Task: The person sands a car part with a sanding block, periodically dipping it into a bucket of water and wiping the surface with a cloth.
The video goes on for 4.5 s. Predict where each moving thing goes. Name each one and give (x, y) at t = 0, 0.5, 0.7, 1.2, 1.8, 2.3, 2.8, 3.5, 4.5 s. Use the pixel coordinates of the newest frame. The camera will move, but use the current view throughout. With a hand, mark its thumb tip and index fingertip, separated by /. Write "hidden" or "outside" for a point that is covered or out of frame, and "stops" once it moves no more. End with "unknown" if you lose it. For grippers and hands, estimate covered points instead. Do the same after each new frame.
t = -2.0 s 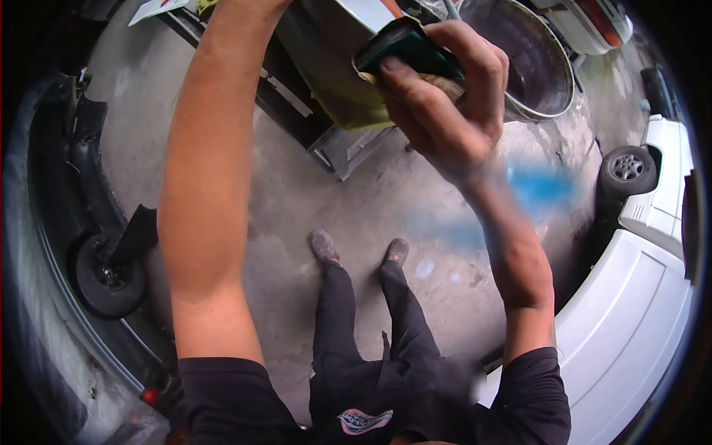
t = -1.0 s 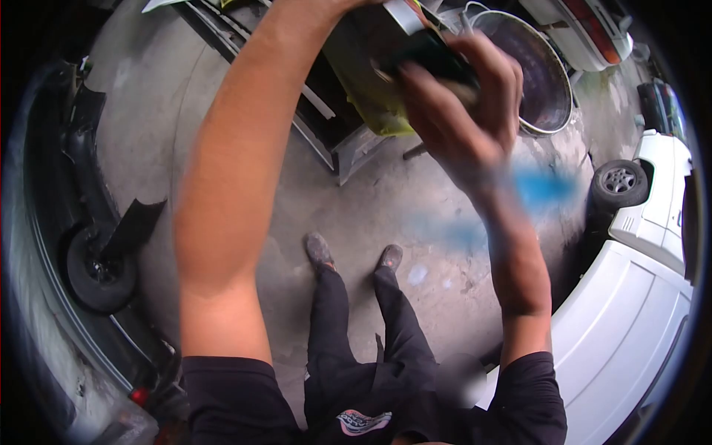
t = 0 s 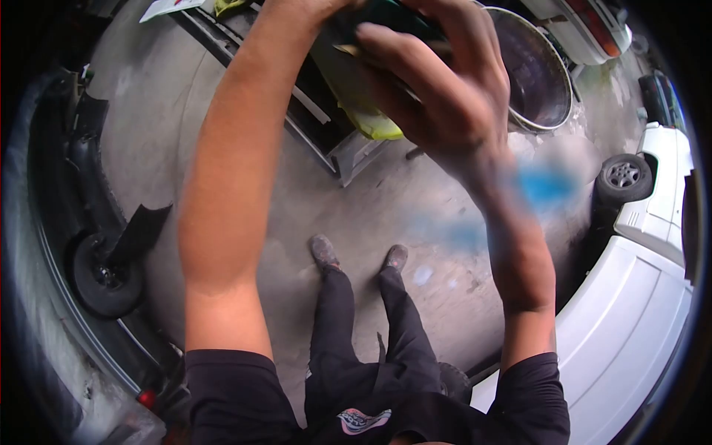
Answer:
sanding block wrapped in dark sandpaper: (387, 22) (441, 87) (385, 43) outside outside outside outside outside (455, 48)
right hand: (394, 79)/(381, 49) (416, 120)/(418, 95) (374, 79)/(351, 42) (306, 29)/(299, 10) (302, 22)/(294, 2) (300, 18)/outside (311, 29)/outside (322, 18)/outside (428, 82)/(450, 30)

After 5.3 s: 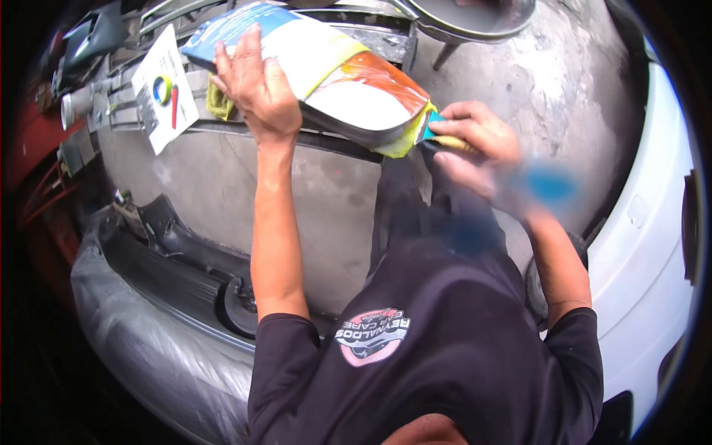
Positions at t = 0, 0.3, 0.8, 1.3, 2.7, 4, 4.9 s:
sanding block wrapped in dark sandpaper: (439, 133) (443, 136) (459, 146) (452, 172) (442, 198) (403, 154) (413, 148)
left hand: (275, 63)/(259, 24) (286, 55)/(267, 20) (366, 92)/(369, 59) (411, 124)/(423, 97) (410, 135)/(426, 110) (385, 106)/(398, 87) (388, 110)/(396, 90)
right hand: (443, 157)/(435, 126) (441, 163)/(444, 130) (448, 169)/(459, 139) (438, 187)/(454, 161) (433, 204)/(445, 182) (406, 145)/(423, 144) (416, 147)/(428, 142)

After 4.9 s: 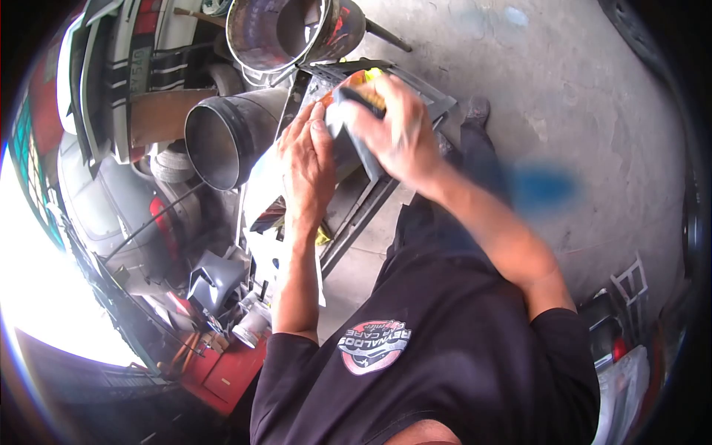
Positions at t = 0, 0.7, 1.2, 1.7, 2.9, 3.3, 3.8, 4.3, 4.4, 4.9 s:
sanding block wrapped in dark sandpaper: (358, 109) (415, 175) (403, 199) (381, 172) (345, 112) (347, 103) (347, 117) (346, 117) (346, 125) (346, 115)
left hand: (317, 120)/(322, 105) (398, 174)/(387, 144) (405, 218)/(377, 192) (358, 204)/(320, 158) (354, 140)/(356, 98) (355, 135)/(357, 95) (354, 138)/(354, 98) (353, 140)/(355, 100) (354, 143)/(353, 105) (356, 143)/(360, 106)
right hand: (349, 106)/(364, 92) (444, 152)/(405, 124) (411, 227)/(417, 193) (429, 196)/(403, 152) (370, 105)/(343, 85) (368, 108)/(342, 85) stops

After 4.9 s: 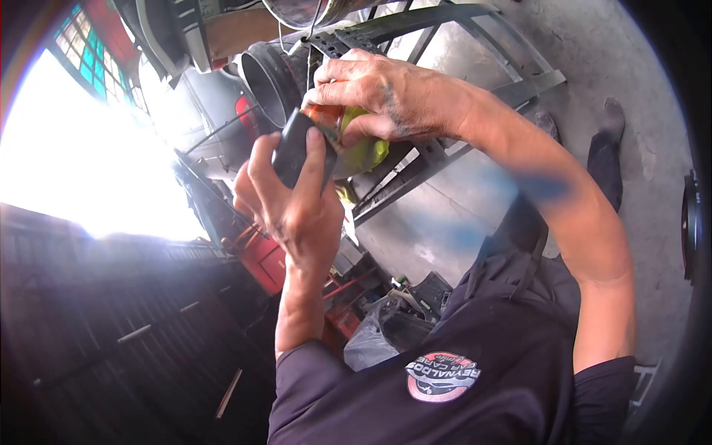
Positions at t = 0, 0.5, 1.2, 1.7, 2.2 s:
sanding block wrapped in dark sandpaper: (303, 149) (305, 159) (314, 137) (306, 168) (309, 156)

